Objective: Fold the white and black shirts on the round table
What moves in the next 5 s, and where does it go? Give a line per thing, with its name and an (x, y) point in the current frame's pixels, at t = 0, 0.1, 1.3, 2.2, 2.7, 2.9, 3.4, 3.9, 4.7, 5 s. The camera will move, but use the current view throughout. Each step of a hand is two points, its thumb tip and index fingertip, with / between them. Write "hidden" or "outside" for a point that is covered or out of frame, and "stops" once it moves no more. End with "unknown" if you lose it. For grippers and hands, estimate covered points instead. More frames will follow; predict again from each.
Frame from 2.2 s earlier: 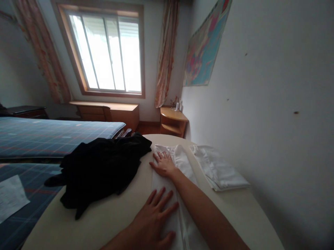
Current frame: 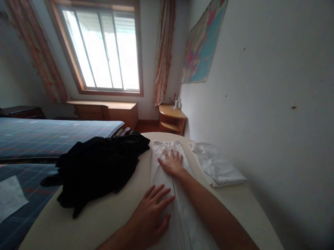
white trousers: (175, 191) (175, 188) (179, 205) (178, 212) (179, 197) (178, 195) (180, 217) (179, 228) (179, 215) (175, 199)
left hand: (164, 218)/(176, 199) (165, 223)/(177, 201) outside unknown
right hand: (158, 159)/(165, 151) (159, 154)/(165, 147) outside outside (193, 183)/(188, 181) (186, 196)/(180, 184) outside (202, 232)/(199, 222) (193, 166)/(190, 164) (187, 163)/(181, 157)

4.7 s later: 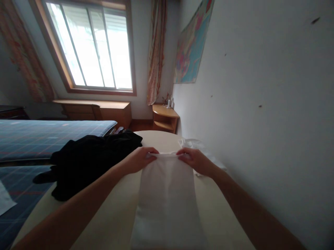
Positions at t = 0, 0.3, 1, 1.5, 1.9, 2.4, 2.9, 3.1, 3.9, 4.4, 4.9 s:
white trousers: (166, 198) (165, 189) (166, 198) (166, 200) (166, 198) (166, 199) (165, 200) (166, 200) (166, 198) (165, 197) (158, 187)
left hand: (156, 156)/(158, 156) (152, 155)/(154, 151) (151, 159)/(155, 156) (153, 165)/(156, 158) (156, 170)/(157, 160) (150, 170)/(151, 164) (149, 171)/(150, 166) (150, 170)/(151, 163) (150, 162)/(151, 158) (162, 178)/(167, 166) (155, 164)/(156, 157)
right hand: (179, 157)/(177, 156) (176, 157)/(171, 152) (178, 162)/(173, 156) (169, 166)/(167, 158) (162, 176)/(162, 163) (173, 175)/(173, 165) (178, 170)/(179, 165) (179, 170)/(179, 164) (179, 163)/(177, 158) (164, 181)/(162, 169) (149, 236)/(140, 203)

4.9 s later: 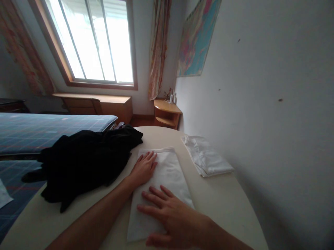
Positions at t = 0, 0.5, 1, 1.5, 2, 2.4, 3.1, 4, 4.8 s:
white trousers: (159, 189) (157, 188) (167, 200) (168, 204) (168, 204) (167, 198) (167, 179) (167, 192) (167, 193)
left hand: (156, 163)/(157, 155) (156, 168)/(158, 158) (160, 172)/(162, 163) (146, 168)/(146, 162) (147, 168)/(147, 163) (148, 160)/(149, 158) (154, 154)/(150, 151) (140, 219)/(146, 203) (142, 174)/(147, 172)
right hand: outside/(138, 209) (157, 240)/(142, 205) (159, 218)/(150, 210) (169, 177)/(167, 167) (181, 167)/(179, 165) (182, 160)/(181, 158) (189, 156)/(190, 152) (193, 212)/(191, 205) (189, 174)/(183, 169)

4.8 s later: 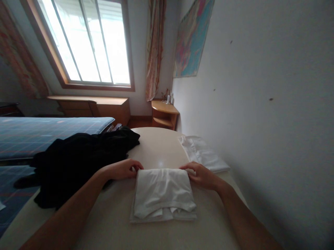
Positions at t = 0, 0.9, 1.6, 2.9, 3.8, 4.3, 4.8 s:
white trousers: (164, 194) (163, 188) (162, 194) (175, 182) (201, 146) (199, 149) (200, 150)
left hand: (138, 176)/(144, 174) (136, 168)/(142, 168) (163, 185)/(163, 167) (171, 203)/(178, 179) (163, 179)/(163, 165) (162, 179)/(163, 167) (162, 180)/(164, 167)
right hand: (185, 174)/(179, 170) (187, 167)/(177, 165) (168, 174)/(168, 174) (183, 164)/(183, 161) (204, 137)/(207, 135) (195, 140)/(198, 136) (177, 155)/(181, 147)

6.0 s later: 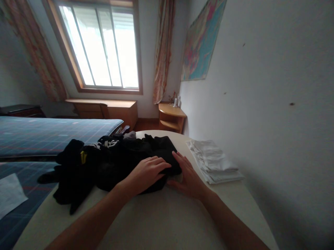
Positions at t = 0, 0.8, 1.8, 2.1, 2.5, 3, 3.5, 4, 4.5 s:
black T-shirt with pink lettering: (142, 161) (170, 185) (171, 200) (167, 183) (164, 185) (161, 178) (166, 174) (167, 171) (169, 171)
left hand: (164, 172)/(172, 168) (158, 185)/(160, 164) (156, 192)/(164, 179) (149, 141)/(154, 146) (152, 158)/(153, 141) (146, 158)/(148, 151) (136, 148)/(140, 146) (158, 174)/(165, 167) (133, 143)/(134, 143)
right hand: (169, 181)/(171, 155) (199, 162)/(193, 156) (182, 170)/(177, 169) (192, 158)/(188, 159) (189, 158)/(188, 157) (188, 163)/(188, 150) (197, 157)/(196, 157) (182, 174)/(173, 167) (209, 154)/(205, 150)

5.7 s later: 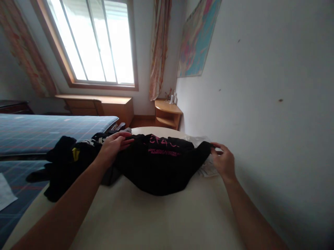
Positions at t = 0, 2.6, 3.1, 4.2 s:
black T-shirt with pink lettering: (162, 164) (158, 195) stops
left hand: (127, 135)/(130, 135) outside (134, 152)/(131, 141) (148, 168)/(152, 158)
right hand: (211, 146)/(211, 143) outside (198, 189)/(191, 185) (175, 231)/(167, 211)

